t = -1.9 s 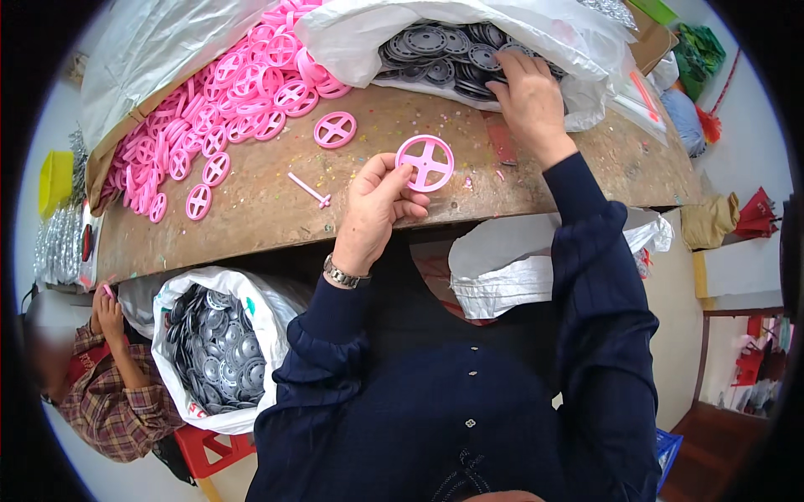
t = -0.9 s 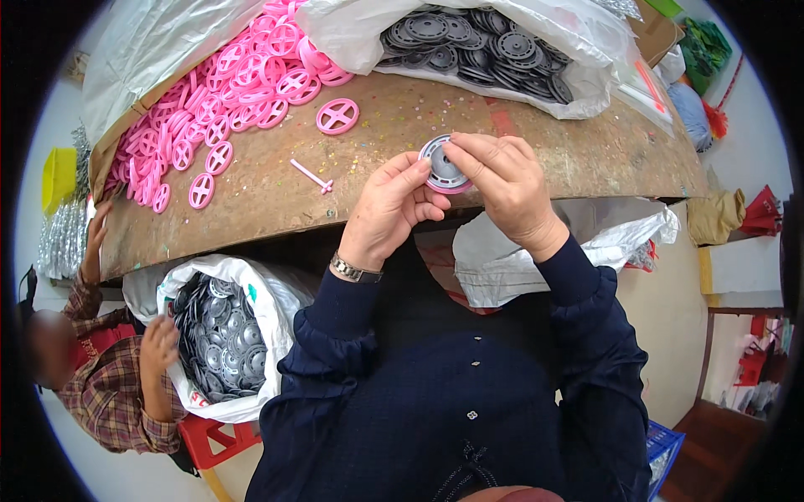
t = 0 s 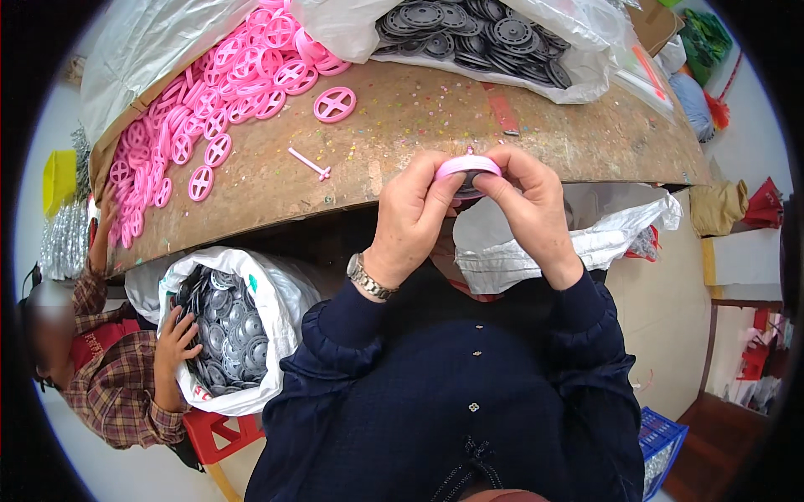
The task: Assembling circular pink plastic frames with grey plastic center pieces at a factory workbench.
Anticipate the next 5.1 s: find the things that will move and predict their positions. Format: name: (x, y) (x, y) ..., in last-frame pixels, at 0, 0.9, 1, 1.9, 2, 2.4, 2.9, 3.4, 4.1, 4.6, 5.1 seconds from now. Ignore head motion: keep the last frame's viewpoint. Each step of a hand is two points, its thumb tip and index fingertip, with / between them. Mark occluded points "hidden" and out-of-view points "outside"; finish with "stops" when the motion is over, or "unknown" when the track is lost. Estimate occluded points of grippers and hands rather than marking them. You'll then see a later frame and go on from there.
pink plastic wheel frame: (467, 173) (476, 179) (482, 183) hidden hidden hidden hidden hidden hidden hidden hidden
pink plastic wheel frame: (334, 104) (334, 104) (334, 104) (365, 104) (396, 119) (428, 149) (426, 145) (447, 156) (462, 163) (476, 177) (470, 174)
grey plastic center disc: hidden hidden hidden hidden hidden (509, 31) (499, 44) (466, 151) (462, 167) (476, 187) (470, 176)
left hand: (456, 176)/(455, 171) (467, 200)/(464, 157) (472, 202)/(468, 158) (380, 116)/(350, 74) (415, 135)/(383, 84) (443, 174)/(418, 108) (445, 170)/(407, 100) (458, 183)/(442, 106) (451, 170)/(453, 142) (462, 183)/(467, 169) (453, 177)/(457, 152)
right hand: (481, 179)/(476, 168) (481, 188)/(477, 171) (486, 192)/(482, 176) (553, 132)/(551, 123) (548, 94)/(549, 84) (512, 47)/(518, 31) (513, 40)/(514, 34) (481, 139)/(483, 144) (482, 158)/(484, 137) (485, 177)/(480, 170) (481, 177)/(476, 162)

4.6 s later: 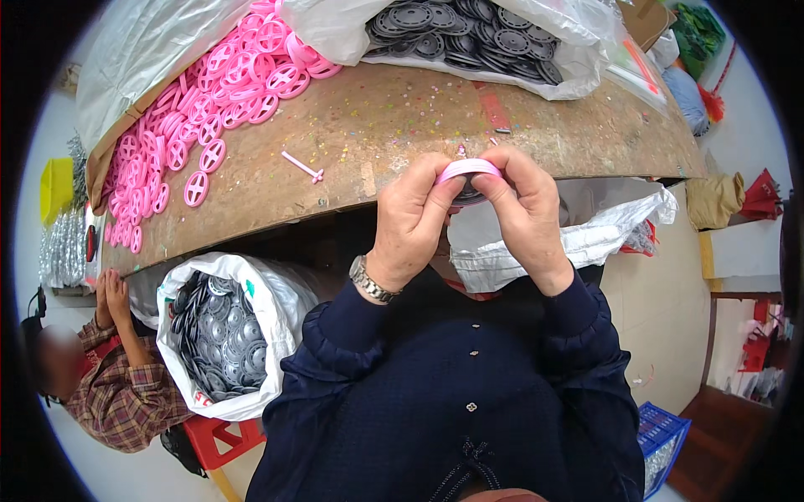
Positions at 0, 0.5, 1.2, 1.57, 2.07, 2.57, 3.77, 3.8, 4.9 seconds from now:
pink plastic wheel frame: (469, 176) (463, 173) (500, 188) (544, 223) hidden hidden hidden hidden hidden
grey plastic center disc: (469, 186) (463, 175) (499, 193) (544, 229) hidden hidden hidden hidden hidden
pink plastic wheel frame: (283, 77) (283, 77) (283, 77) (283, 77) (283, 77) (283, 77) (283, 77) (283, 77) (399, 129)
grey plastic center disc: hidden hidden hidden hidden hidden hidden (450, 158) (454, 157) (448, 121)
left hand: (455, 182)/(459, 168) (446, 177)/(450, 151) (489, 213)/(486, 155) (435, 169)/(441, 144) (421, 161)/(430, 151) (421, 163)/(431, 155) (425, 139)/(439, 152) (424, 135)/(437, 148) (383, 159)/(387, 148)
right hand: (478, 176)/(473, 168) (473, 176)/(469, 161) (508, 199)/(504, 173) (566, 213)/(565, 191) (483, 60)/(487, 57) (465, 55)/(472, 55) (475, 156)/(459, 142) (476, 157)/(464, 145) (464, 106)/(461, 110)

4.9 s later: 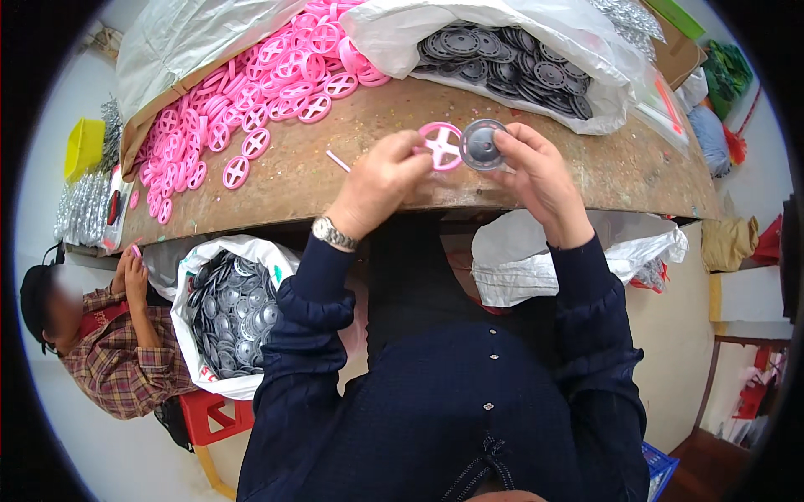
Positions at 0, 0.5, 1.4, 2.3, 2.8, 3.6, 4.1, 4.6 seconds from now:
pink plastic wheel frame: (440, 146) (471, 173) (489, 192) (517, 195) hidden hidden hidden hidden
grey plastic center disc: (484, 144) (477, 161) (488, 199) (517, 198) hidden hidden hidden hidden
pink plastic wheel frame: (340, 85) (340, 85) (340, 85) (340, 85) (339, 83) (468, 165) (448, 155) (448, 155)
left hand: (421, 171)/(426, 162) (456, 180)/(464, 167) (476, 190)/(479, 182) (490, 205)/(491, 164) (341, 93)/(341, 82) (454, 189)/(461, 176) (438, 157)/(444, 150) (436, 156)/(443, 151)
right hand: (500, 132)/(497, 136) (490, 154)/(494, 150) (496, 192)/(493, 180) (522, 203)/(523, 182) (571, 248)/(573, 228) (477, 155)/(473, 149) (541, 101)/(539, 86) (562, 83)/(557, 71)

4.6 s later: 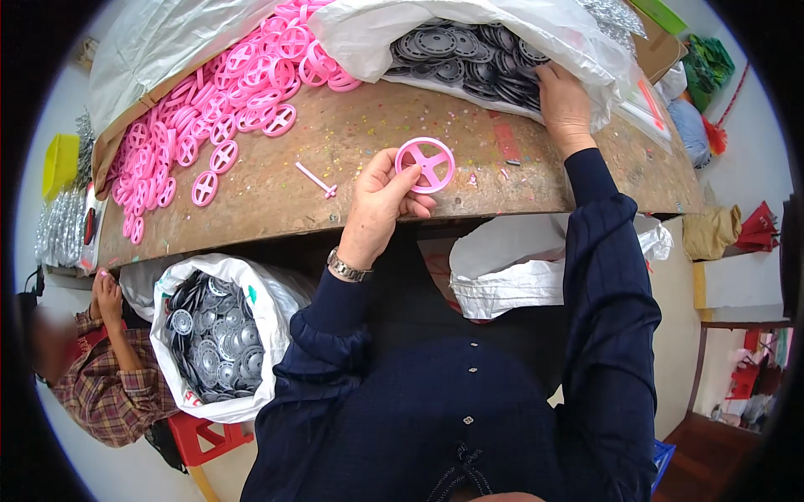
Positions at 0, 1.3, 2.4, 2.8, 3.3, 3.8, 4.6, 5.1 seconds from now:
pink plastic wheel frame: (425, 164) (474, 205) (537, 216) hidden hidden hidden hidden hidden
grey plastic center disc: (535, 54) (470, 209) (536, 219) hidden hidden hidden hidden hidden
pink plastic wheel frame: hidden hidden hidden hidden (395, 105) (443, 161) (426, 157) (428, 158)
left hand: (412, 164)/(419, 159) (460, 204)/(462, 189) (425, 160)/(418, 132) (335, 89)/(335, 75) (382, 122)/(381, 111) (436, 174)/(426, 137) (410, 151)/(427, 145) (429, 177)/(427, 152)
right hand: (542, 82)/(537, 71) (481, 208)/(480, 193) (546, 226)/(548, 208) (556, 255)/(557, 234) (525, 195)/(518, 183) (455, 154)/(451, 143) (561, 106)/(570, 107) (556, 103)/(568, 107)

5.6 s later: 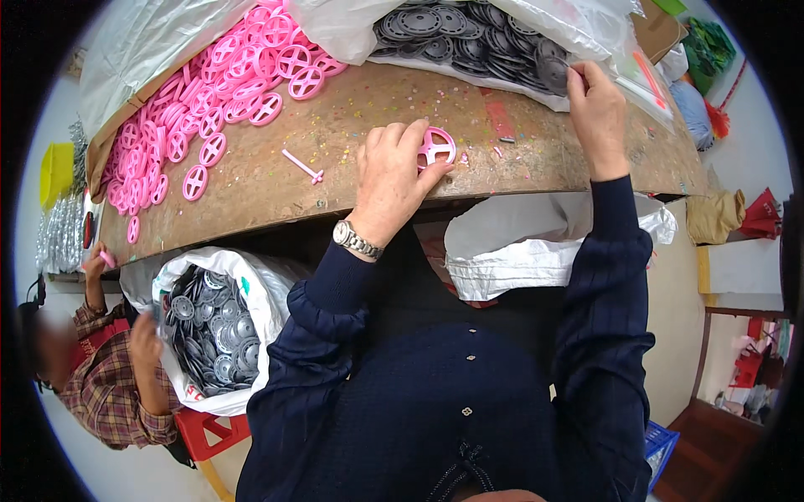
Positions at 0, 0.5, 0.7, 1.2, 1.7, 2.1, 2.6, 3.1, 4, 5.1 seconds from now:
pink plastic wheel frame: (432, 149) (435, 147) (430, 146) (439, 150) (447, 156) (464, 169) (471, 175) (566, 210) hidden hidden
grey plastic center disc: (557, 74) (438, 145) (430, 145) (439, 153) (447, 165) (464, 179) (471, 177) (564, 213) hidden hidden
pink plastic wheel frame: (305, 83) (305, 83) (305, 83) (305, 83) (305, 83) (305, 83) (305, 83) (305, 83) (305, 83) (374, 104)
grey plastic center disc: hidden hidden hidden hidden hidden hidden hidden hidden (548, 61) (494, 135)
left hand: (446, 165)/(427, 125) (443, 168)/(429, 100) (429, 159)/(414, 107) (435, 162)/(433, 136) (434, 167)/(437, 148) (448, 176)/(453, 160) (462, 194)/(459, 150) (457, 188)/(457, 142) (425, 163)/(432, 147) (380, 120)/(367, 97)
right hand: (571, 71)/(574, 72) (456, 139)/(462, 142) (451, 142)/(457, 142) (460, 151)/(458, 137) (463, 166)/(457, 152) (471, 165)/(468, 162) (476, 183)/(473, 162) (573, 212)/(573, 190) (542, 67)/(561, 50) (508, 132)/(500, 136)

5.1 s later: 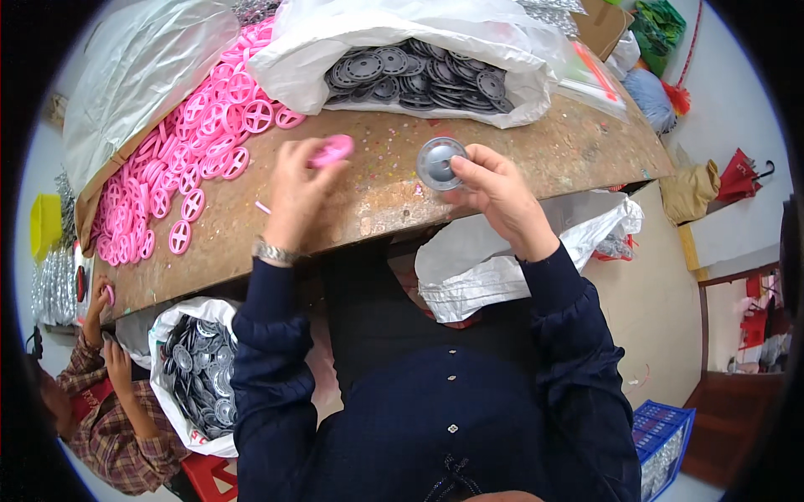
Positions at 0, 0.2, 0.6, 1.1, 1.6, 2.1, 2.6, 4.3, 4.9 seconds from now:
pink plastic wheel frame: (330, 152) (401, 196) (410, 199) (420, 216) (425, 209) (423, 212) (422, 211) (426, 221) (430, 222)
grey plastic center disc: (442, 163) (424, 172) (434, 184) (427, 201) (427, 208) (426, 216) (424, 212) (429, 225) (433, 221)
left hand: (340, 165)/(326, 145) (395, 200)/(394, 180) (405, 208)/(398, 170) (410, 214)/(414, 193) (409, 214)/(416, 192) (415, 221)/(419, 200) (409, 215)/(415, 200) (416, 229)/(426, 210) (428, 234)/(426, 202)
right hand: (454, 159)/(448, 164) (440, 167)/(431, 171) (445, 175)/(443, 176) (436, 196)/(438, 188) (438, 206)/(430, 184) (437, 214)/(428, 190) (443, 210)/(446, 200) (437, 223)/(434, 208) (442, 218)/(439, 206)

